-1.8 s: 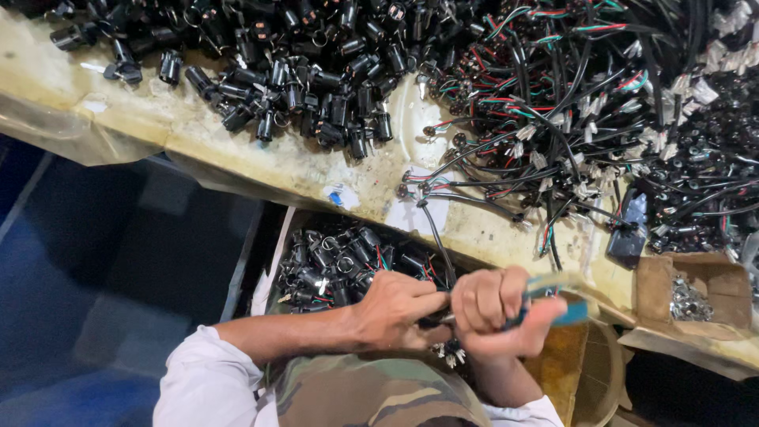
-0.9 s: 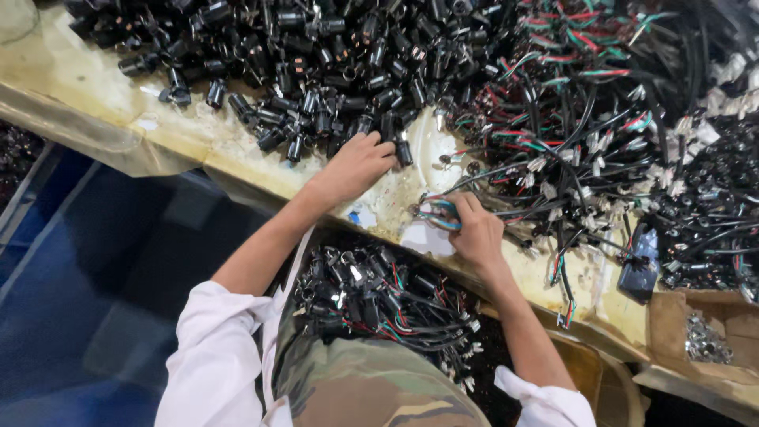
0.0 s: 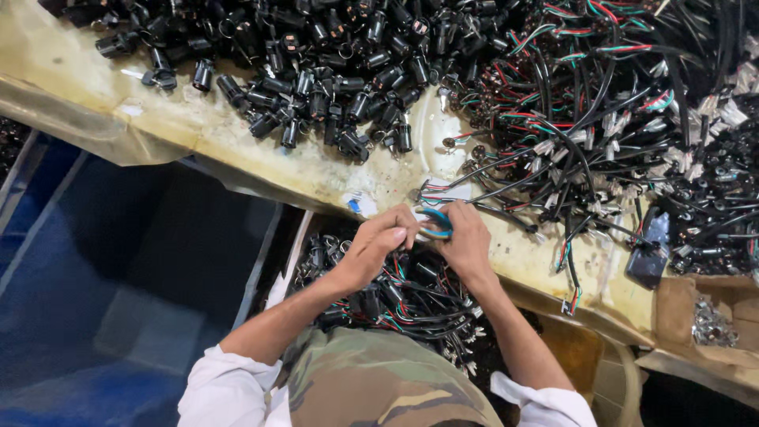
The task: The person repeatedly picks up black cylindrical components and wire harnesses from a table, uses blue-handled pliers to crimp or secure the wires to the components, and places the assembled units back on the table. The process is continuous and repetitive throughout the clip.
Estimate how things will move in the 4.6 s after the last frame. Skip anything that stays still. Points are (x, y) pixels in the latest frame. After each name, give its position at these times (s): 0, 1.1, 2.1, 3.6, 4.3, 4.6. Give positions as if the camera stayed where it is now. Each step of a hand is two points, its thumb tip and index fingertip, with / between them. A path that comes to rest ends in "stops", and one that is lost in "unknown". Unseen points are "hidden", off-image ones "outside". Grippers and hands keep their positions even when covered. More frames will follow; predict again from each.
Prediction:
blue-handled pliers: (435, 223) (550, 303) (478, 231) (523, 312) (547, 278) (429, 201)
black cylindrical switch: (401, 235) (445, 298) hidden hidden hidden hidden
black wire harness: (480, 204) (481, 239) hidden hidden hidden hidden
black cylindrical switch: (352, 145) (352, 145) (354, 143) (435, 324) (419, 333) (390, 307)
black wire harness: (480, 173) (480, 173) (500, 189) (433, 251) (442, 263) (440, 316)
left hand: (401, 230)/(406, 242) (448, 321)/(440, 307) (344, 157)/(367, 132) (442, 341)/(441, 319) (428, 349)/(438, 337) (367, 338)/(414, 323)
right hand: (431, 229)/(441, 216) (630, 323)/(544, 308) (454, 229)/(459, 222) (585, 348)/(515, 322) (548, 263)/(525, 265) (417, 199)/(429, 188)

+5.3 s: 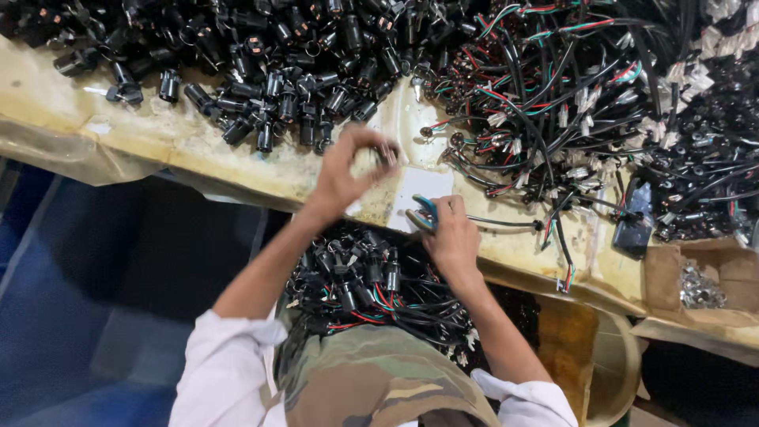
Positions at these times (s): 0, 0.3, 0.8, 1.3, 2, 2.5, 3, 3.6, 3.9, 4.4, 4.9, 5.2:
blue-handled pliers: (425, 215) (420, 223) (445, 262) (496, 285) (466, 170) (427, 199) (421, 201) (413, 215) (425, 223) (466, 189) (460, 247) (424, 212)
black cylindrical switch: (384, 154) (387, 223) (401, 265) (426, 316) hidden hidden hidden hidden hidden hidden hidden hidden
black wire harness: (492, 222) (477, 207) (421, 200) (436, 232) hidden hidden hidden hidden hidden hidden hidden hidden
black cylindrical switch: hidden hidden hidden (361, 115) (361, 115) (383, 165) (363, 219) (367, 221) (384, 228) (408, 207) (409, 216) (389, 232)
black wire harness: hidden hidden hidden hidden hidden (483, 179) (476, 176) (475, 185) (481, 188) (499, 200) (500, 201) (493, 200)
left hand: (399, 159)/(389, 132) (407, 237)/(388, 213) (415, 290)/(414, 275) (434, 331)/(428, 314) (401, 227)/(413, 187) (388, 177)/(381, 149) (380, 234)/(380, 212) (384, 233)/(382, 216) (397, 237)/(391, 218) (434, 220)/(423, 214) (426, 225)/(418, 235) (401, 254)/(404, 241)
right hand: (423, 229)/(434, 203) (413, 223)/(424, 214) (407, 265)/(418, 251) (550, 281)/(493, 292) (471, 163)/(471, 165) (417, 200)/(427, 187) (417, 209)/(419, 194) (414, 224)/(413, 203) (413, 234)/(431, 213) (433, 187)/(451, 183) (435, 226)/(438, 217) (431, 223)/(425, 203)

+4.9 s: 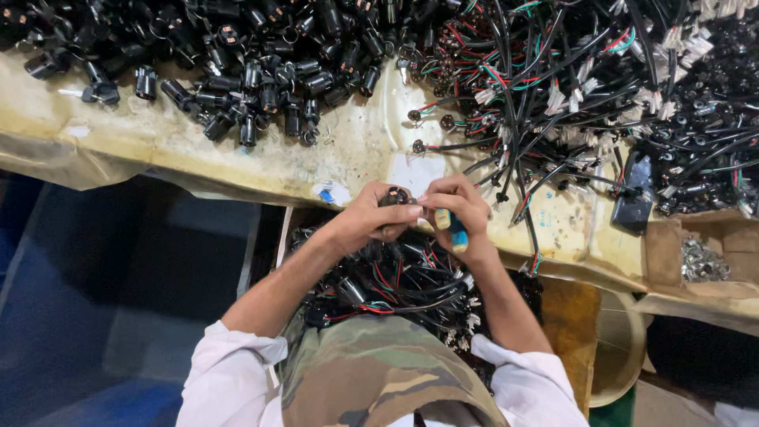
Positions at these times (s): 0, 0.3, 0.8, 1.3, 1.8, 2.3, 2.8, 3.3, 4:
blue-handled pliers: (451, 228) (414, 195) (429, 196) (427, 253) (512, 281) (504, 167) (542, 88) (484, 136) (508, 149)
black cylindrical switch: (396, 199) (375, 217) (372, 214) (388, 265) (423, 297) (393, 242) (378, 280) hidden hidden
black wire harness: (489, 178) (484, 179) (491, 177) (412, 188) (467, 225) (453, 169) (433, 288) hidden hidden
bunch of black wire harnesses: (546, 85) (546, 85) (546, 85) (546, 85) (546, 85) (546, 85) (590, 71) (553, 97) (566, 97)
left hand: (415, 208)/(408, 219) (390, 238)/(392, 225) (389, 230)/(395, 217) (402, 286)/(410, 272) (438, 318)/(428, 301) (405, 246)/(408, 235) (345, 323)/(382, 306) (349, 322)/(383, 306) (359, 324)/(401, 299)
right hand: (424, 209)/(426, 198) (422, 206)/(414, 185) (416, 199)/(431, 187) (400, 270)/(404, 248) (564, 310)/(491, 299) (500, 167)/(511, 140) (565, 102)/(579, 71) (489, 153)/(508, 123) (494, 147)/(520, 133)

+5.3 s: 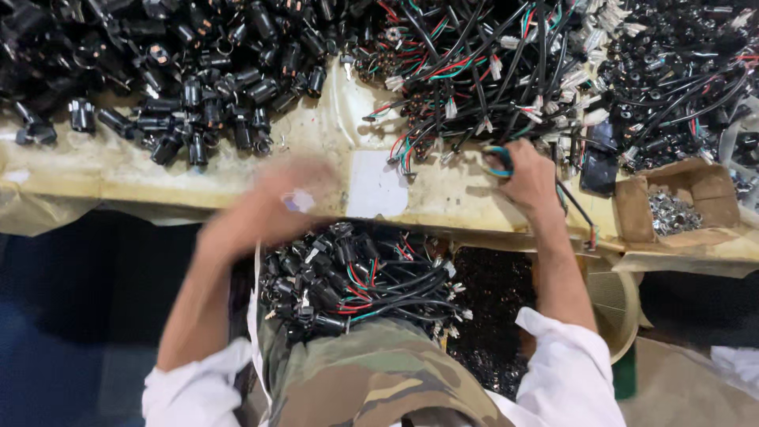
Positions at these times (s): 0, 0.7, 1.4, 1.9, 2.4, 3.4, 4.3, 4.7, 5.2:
blue-handled pliers: (499, 161) (386, 147) (371, 182) (378, 200) (430, 202) (458, 255) (370, 195) (365, 181) (372, 176)
black cylindrical switch: hidden (266, 114) (274, 97) (325, 200) (330, 225) (384, 293) hidden hidden hidden
black wire harness: hidden hidden (414, 127) (408, 141) (389, 138) (378, 222) hidden hidden hidden
black cylindrical switch: hidden hidden hidden hidden hidden hidden (273, 157) (274, 121) (340, 234)
black wire harness: hidden hidden hidden hidden hidden hidden (385, 140) (403, 129) (412, 127)
left hand: (321, 215)/(324, 170) (288, 105)/(252, 78) (295, 107)/(269, 86) (321, 193)/(341, 205) (365, 238)/(344, 217) (393, 304)/(380, 287) (311, 179)/(293, 163) (299, 131)/(274, 118) (368, 247)/(366, 221)
right hand: (489, 163)/(505, 151) (393, 134)/(387, 125) (383, 190)/(377, 164) (368, 199)/(379, 186) (394, 208)/(405, 199) (528, 275)/(457, 260) (366, 189)/(362, 177) (373, 193)/(366, 170) (369, 185)/(374, 170)

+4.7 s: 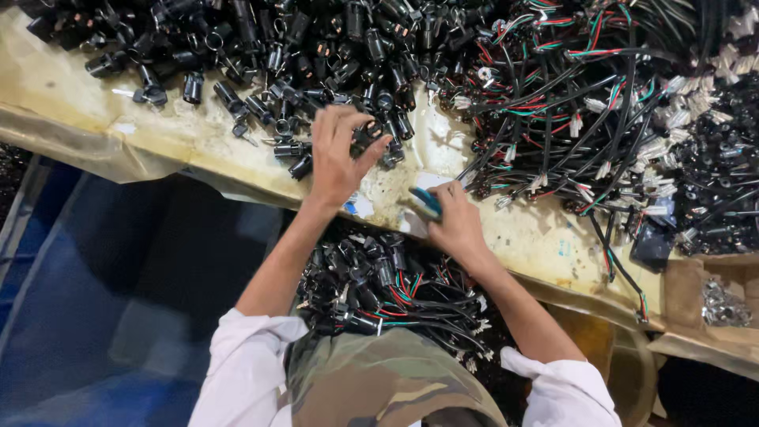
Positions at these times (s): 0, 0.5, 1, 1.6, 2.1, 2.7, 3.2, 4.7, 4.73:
blue-handled pliers: (428, 204) (435, 201) (541, 197) (473, 275) (499, 258) (442, 249) (439, 268) (438, 207) (435, 210)
black cylindrical switch: (369, 134) (405, 248) (396, 224) (415, 287) (409, 249) (406, 260) (407, 276) hidden hidden
black wire harness: (477, 164) (486, 164) (514, 146) (409, 223) (464, 211) (416, 198) (417, 206) hidden hidden
left hand: (388, 147)/(369, 131) (429, 267)/(433, 242) (404, 224)/(413, 227) (428, 310)/(425, 294) (413, 250)/(416, 254) (421, 276)/(411, 263) (412, 293)/(409, 280) (384, 190)/(369, 158) (384, 185)/(372, 154)
right hand: (433, 217)/(432, 194) (431, 209)/(439, 196) (485, 193)/(502, 192) (434, 293)/(445, 277) (454, 258)/(473, 248) (408, 259)/(419, 253) (408, 265)/(418, 264) (433, 221)/(447, 213) (432, 221)/(446, 214)

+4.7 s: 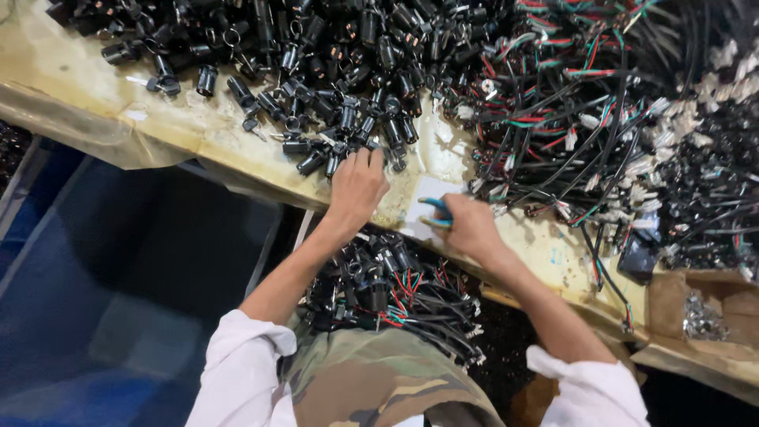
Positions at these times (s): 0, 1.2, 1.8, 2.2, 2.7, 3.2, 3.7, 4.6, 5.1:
blue-handled pliers: (436, 212) (578, 304) (557, 306) (530, 278) (517, 198) (461, 225) (448, 219) (463, 274) (532, 291)
black cylindrical switch: (370, 160) (433, 255) (441, 301) (449, 287) hidden hidden hidden hidden hidden
black wire harness: hidden (523, 226) (432, 243) (429, 229) (438, 294) hidden hidden hidden hidden
black cylindrical switch: hidden hidden hidden hidden (402, 129) (401, 137) (416, 193) (422, 281) (440, 317)
black wire harness: hidden hidden hidden hidden hidden (504, 195) (499, 190) (424, 201) (452, 238)
left hand: (389, 185)/(377, 154) (437, 283)/(448, 260) (435, 313)/(434, 303) (444, 315)/(437, 288) (406, 220)/(429, 200) (405, 156)/(400, 133) (421, 219)/(420, 191) (428, 303)/(431, 289) (450, 331)/(445, 311)
right hand: (433, 223)/(447, 216) (506, 277)/(523, 265) (575, 304)/(530, 305) (532, 285)/(502, 291) (486, 187)/(500, 188) (451, 232)/(454, 214) (433, 228)/(450, 213) (441, 277)/(438, 269) (597, 304)/(521, 302)

